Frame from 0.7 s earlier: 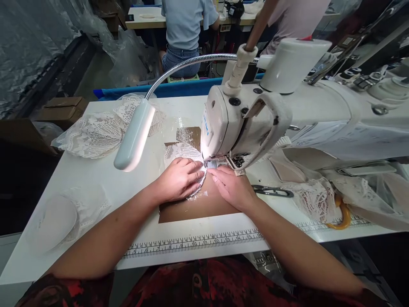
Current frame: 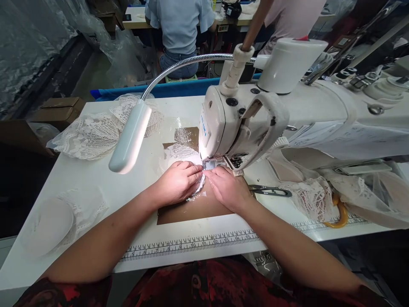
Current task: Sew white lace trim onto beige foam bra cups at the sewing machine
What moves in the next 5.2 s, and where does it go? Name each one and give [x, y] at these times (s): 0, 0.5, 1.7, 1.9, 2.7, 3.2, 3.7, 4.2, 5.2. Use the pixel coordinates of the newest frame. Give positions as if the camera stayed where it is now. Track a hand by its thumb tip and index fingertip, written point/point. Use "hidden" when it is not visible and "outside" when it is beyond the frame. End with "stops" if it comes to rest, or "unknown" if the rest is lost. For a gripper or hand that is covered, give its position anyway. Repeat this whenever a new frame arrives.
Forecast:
beige foam bra cup with white lace: [184, 170] [185, 170] [184, 170] [182, 167] [181, 159] [175, 154] [165, 158] [162, 149] [162, 149]
beige foam bra cup with white lace: [54, 225] [54, 225] [54, 225] [54, 225] [54, 225] [54, 225] [54, 225] [47, 244] [198, 204]
left hand: [200, 184]/[205, 175] [198, 182]/[195, 183] [199, 185]/[202, 181] [202, 182]/[203, 176] [198, 172]/[200, 165] [189, 162]/[191, 154] [176, 166]/[170, 148] [40, 250]/[48, 249] [196, 181]/[197, 174]
right hand: [214, 179]/[204, 173] [216, 180]/[206, 174] [214, 182]/[204, 179] [214, 180]/[205, 176] [213, 179]/[203, 173] [212, 180]/[202, 174] [210, 182]/[203, 175] [212, 182]/[203, 175] [209, 194]/[207, 192]

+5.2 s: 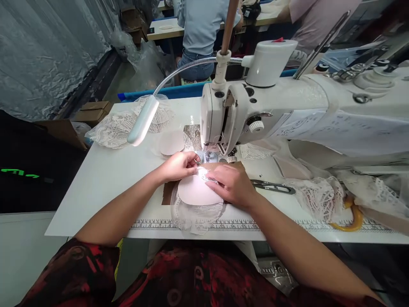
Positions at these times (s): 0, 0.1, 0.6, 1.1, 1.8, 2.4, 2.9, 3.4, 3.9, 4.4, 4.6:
beige foam bra cup with white lace: [199, 192] [200, 189] [200, 188] [196, 184] [191, 180] [191, 181] [190, 179] [191, 174] [190, 166] [188, 162] [189, 161]
left hand: [198, 170]/[200, 164] [198, 164]/[201, 162] [203, 178]/[207, 170] [201, 174]/[207, 163] [202, 182]/[207, 172] [200, 177]/[205, 168] [199, 174]/[209, 169] [200, 171]/[208, 165] [196, 165]/[206, 159] [198, 176]/[205, 167] [200, 176]/[198, 172]
right hand: [208, 181]/[208, 180] [210, 179]/[207, 175] [211, 175]/[207, 167] [211, 172]/[209, 165] [217, 168]/[210, 167] [217, 171]/[207, 167] [218, 172]/[207, 166] [216, 169]/[207, 164] stops

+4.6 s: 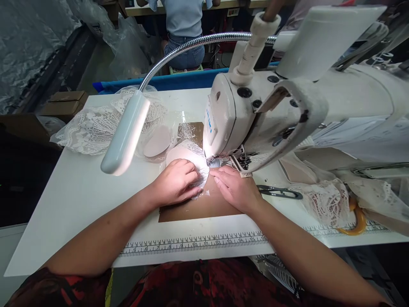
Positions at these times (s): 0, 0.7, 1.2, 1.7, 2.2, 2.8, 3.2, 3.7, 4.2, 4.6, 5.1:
beige foam bra cup with white lace: [187, 167] [186, 168] [186, 169] [186, 167] [186, 167] [185, 166] [186, 166] [185, 164] [183, 161] [182, 159] [182, 179]
left hand: [202, 186]/[198, 181] [198, 184]/[206, 178] [201, 185]/[208, 172] [197, 189]/[206, 182] [197, 190]/[207, 188] [199, 191]/[207, 190] [203, 182]/[207, 174] [198, 178]/[207, 168] [195, 176]/[207, 169] [196, 172]/[206, 163] [192, 213]/[200, 183]
right hand: [218, 178]/[208, 171] [217, 183]/[206, 179] [220, 180]/[208, 174] [222, 190]/[208, 187] [220, 192]/[209, 193] [219, 192]/[209, 191] [219, 192]/[209, 191] [219, 187]/[208, 185] [219, 177]/[207, 171] [220, 177]/[207, 170] [224, 178]/[214, 171]

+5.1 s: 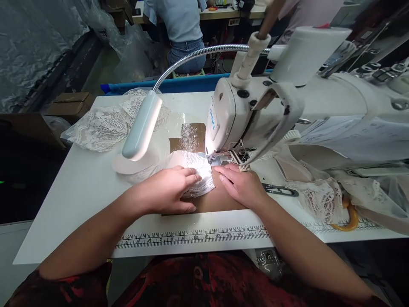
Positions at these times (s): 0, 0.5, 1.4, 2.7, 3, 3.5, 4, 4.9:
beige foam bra cup with white lace: [185, 175] [185, 170] [186, 172] [186, 167] [186, 164] [186, 160] [185, 156] [187, 200]
black thread snips: [280, 190] [280, 190] [280, 190] [280, 190] [280, 190] [280, 190] [280, 190] [268, 186]
left hand: [195, 207]/[202, 179] [201, 177]/[189, 185] [207, 186]/[210, 177] [206, 180]/[209, 168] [203, 176]/[208, 167] [196, 170]/[206, 162] [198, 169]/[200, 156] [190, 198]/[195, 177]
right hand: [224, 175]/[215, 168] [216, 180]/[207, 168] [216, 191]/[215, 190] [215, 186]/[211, 184] [215, 183]/[211, 179] [214, 180]/[209, 174] [213, 179]/[207, 168] [271, 188]/[265, 185]

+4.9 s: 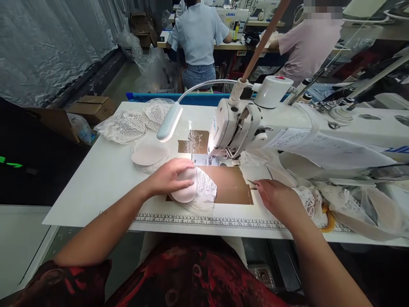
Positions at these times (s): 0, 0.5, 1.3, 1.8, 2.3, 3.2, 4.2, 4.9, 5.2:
beige foam bra cup with white lace: [190, 186] [189, 193] [190, 197] [194, 196] [197, 196] [200, 200] [204, 191] [203, 189] [200, 187]
black thread snips: [258, 186] [220, 178] [213, 175] [211, 203] [216, 179] [212, 178] [221, 176] [216, 179] [215, 177]
left hand: [193, 184]/[198, 169] [197, 176]/[194, 179] [200, 179]/[201, 183] [184, 179]/[183, 185] [188, 182]/[195, 173] [201, 179]/[196, 182] [207, 170]/[205, 172] [200, 174]/[208, 170] [202, 174]/[210, 167]
right hand: [260, 187]/[256, 186] [215, 176]/[205, 171] [201, 178]/[201, 172] [213, 191]/[209, 196] [204, 186]/[207, 170] [207, 179]/[205, 178] [214, 177]/[220, 178] [216, 179]/[211, 175] [216, 178]/[210, 171]

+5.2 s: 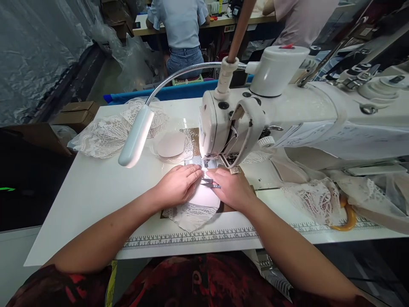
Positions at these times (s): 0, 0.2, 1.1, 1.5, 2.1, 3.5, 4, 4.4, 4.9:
beige foam bra cup with white lace: [170, 144] [170, 144] [170, 144] [170, 144] [170, 144] [170, 144] [170, 144] [172, 164] [175, 195]
beige foam bra cup with white lace: [197, 197] [194, 194] [189, 188] [187, 185] [187, 182] [185, 167] [177, 204] [201, 213] [223, 217]
black thread snips: [213, 183] [211, 182] [212, 188] [211, 186] [211, 187] [210, 183] [204, 212] [206, 216] [216, 186]
left hand: [197, 183]/[205, 173] [196, 180]/[205, 169] [203, 184]/[207, 176] [200, 179]/[203, 170] [199, 179]/[206, 175] [194, 170]/[200, 160] [182, 174]/[188, 168] unknown
right hand: [214, 184]/[206, 176] [213, 182]/[205, 173] [217, 186]/[208, 179] [216, 183]/[206, 172] [218, 183]/[206, 173] [217, 184]/[203, 173] [207, 207]/[189, 202] [210, 213]/[203, 214] [205, 188]/[204, 188]

